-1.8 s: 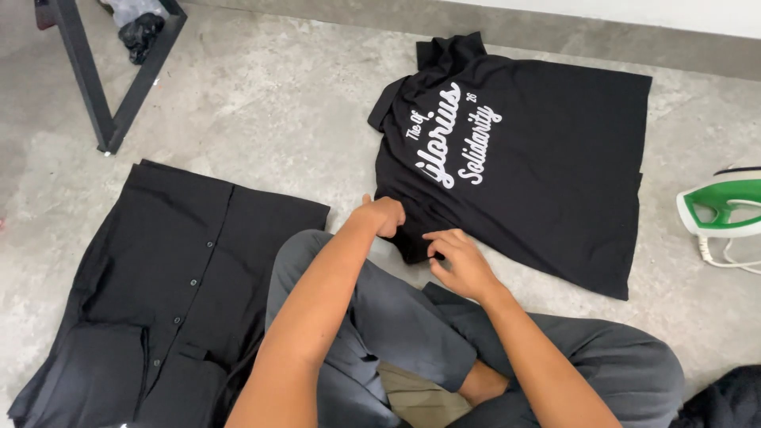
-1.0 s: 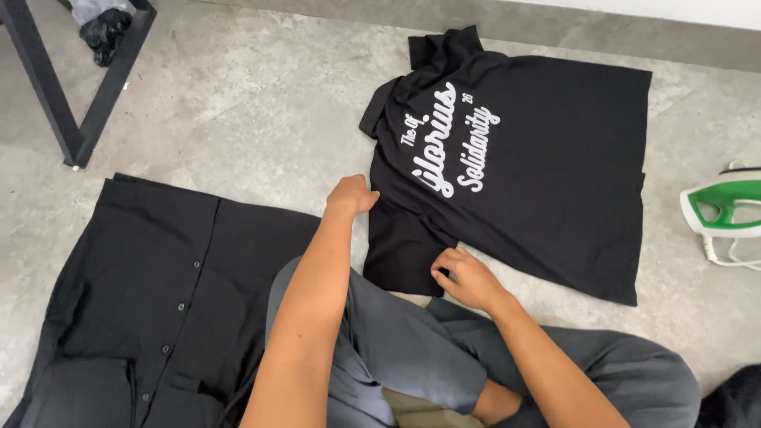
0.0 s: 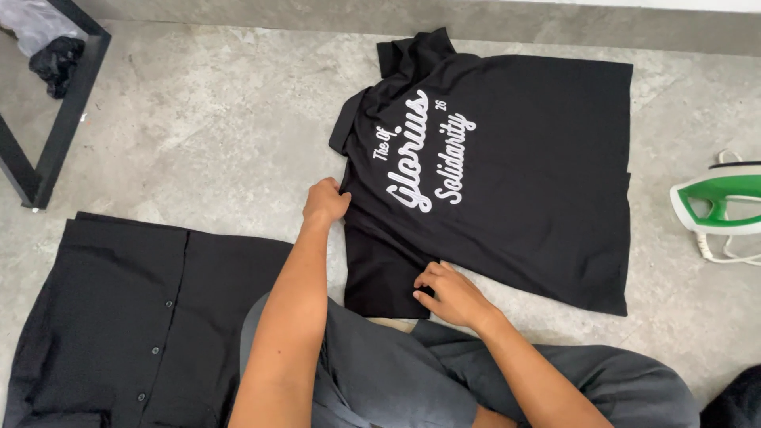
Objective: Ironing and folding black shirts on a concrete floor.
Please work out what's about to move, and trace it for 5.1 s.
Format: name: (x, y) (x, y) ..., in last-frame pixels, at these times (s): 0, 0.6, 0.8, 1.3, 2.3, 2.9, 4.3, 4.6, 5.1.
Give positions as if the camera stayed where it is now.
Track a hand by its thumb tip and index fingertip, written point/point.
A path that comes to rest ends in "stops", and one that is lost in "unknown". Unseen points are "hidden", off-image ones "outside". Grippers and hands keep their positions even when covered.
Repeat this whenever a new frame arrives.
black collared shirt with white lettering: (487, 172) (489, 167) (497, 165) (501, 170) (505, 177) (484, 174) (489, 174) (490, 175) (494, 167)
left hand: (343, 196)/(337, 192) (362, 185)/(344, 176) (376, 199)/(349, 181) (377, 220)/(362, 182) (375, 187)/(358, 186) (352, 163)/(341, 156) (368, 198)/(353, 190) (367, 182)/(357, 173) (364, 174)/(355, 156)
right hand: (419, 295)/(419, 291) (574, 239)/(578, 244) (640, 256)/(644, 261) (623, 243)/(633, 249) (568, 224)/(573, 219) (344, 246)/(359, 246) (591, 236)/(603, 227) (623, 240)/(651, 245) (650, 224)/(654, 235)

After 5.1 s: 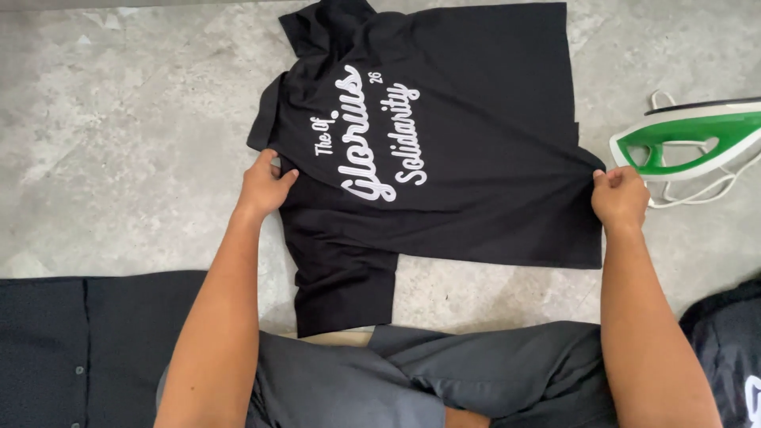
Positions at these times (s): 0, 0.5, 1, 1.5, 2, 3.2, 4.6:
black collared shirt with white lettering: (438, 143) (443, 146) (451, 144) (452, 144) (435, 158) (425, 163) (425, 157)
left hand: (292, 176)/(277, 157) (283, 186)/(280, 182) (296, 186)/(280, 177) (292, 185)/(281, 178) (309, 202)/(310, 182) (304, 198)/(308, 199) (328, 183)/(310, 156)
right hand: (602, 175)/(607, 186) (590, 184)/(598, 192) (586, 166)/(586, 156) (584, 173)/(593, 158) (452, 219)/(450, 202) (446, 207)/(446, 205) (452, 196)/(466, 169)

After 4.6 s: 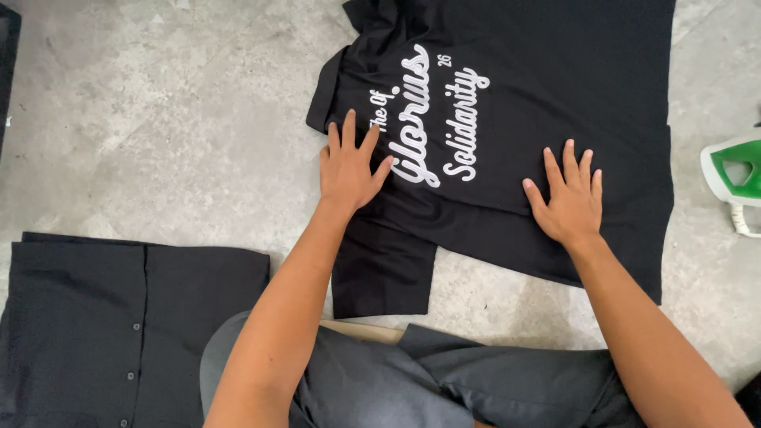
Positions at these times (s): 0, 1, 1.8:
black collared shirt with white lettering: (502, 137) (512, 110) (561, 166)
left hand: (390, 159)/(374, 128) (375, 151)/(355, 121) (371, 267)/(364, 260)
right hand: (528, 184)/(548, 153) (502, 188)/(512, 170) (478, 330)/(473, 325)

